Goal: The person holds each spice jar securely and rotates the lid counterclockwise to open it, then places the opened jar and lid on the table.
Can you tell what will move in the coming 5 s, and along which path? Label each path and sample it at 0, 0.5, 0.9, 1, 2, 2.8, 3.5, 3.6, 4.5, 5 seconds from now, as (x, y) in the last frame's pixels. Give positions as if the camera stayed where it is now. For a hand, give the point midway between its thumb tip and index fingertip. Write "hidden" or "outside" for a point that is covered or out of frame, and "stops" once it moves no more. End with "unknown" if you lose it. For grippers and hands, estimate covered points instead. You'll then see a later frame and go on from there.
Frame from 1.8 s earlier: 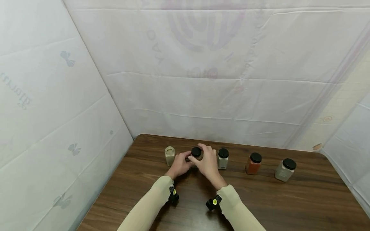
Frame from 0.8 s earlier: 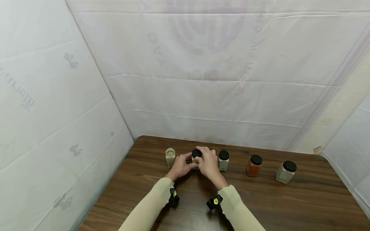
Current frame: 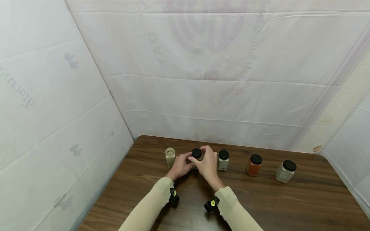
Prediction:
black jar lid with white lining: (197, 153) (197, 152) (197, 152) (197, 152) (196, 152) (196, 152) (200, 150) (200, 150) (201, 153) (206, 158)
right hand: (190, 154) (192, 153) (191, 152) (191, 152) (191, 152) (191, 151) (193, 149) (193, 149) (193, 152) (200, 157)

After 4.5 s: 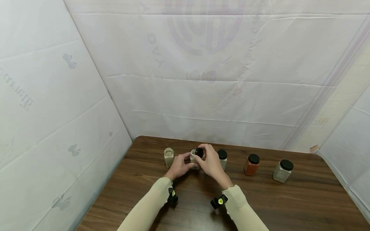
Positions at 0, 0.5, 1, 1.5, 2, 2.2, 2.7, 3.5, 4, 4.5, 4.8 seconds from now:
black jar lid with white lining: (199, 153) (205, 158) (206, 163) (202, 173) (195, 182) (193, 184) stops
right hand: (192, 152) (199, 157) (200, 164) (196, 173) (190, 183) (188, 184) (188, 187) (188, 186) (187, 186) (189, 181) (190, 179)

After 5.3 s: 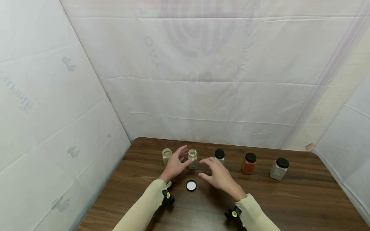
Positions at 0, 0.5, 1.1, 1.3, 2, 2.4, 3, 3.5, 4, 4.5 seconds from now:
left hand: (186, 153) (186, 150) (195, 147) (202, 150) (212, 157) (212, 156) (214, 158) (216, 159) stops
right hand: (194, 170) (199, 165) (216, 156) (218, 155) (217, 151) (214, 152) stops

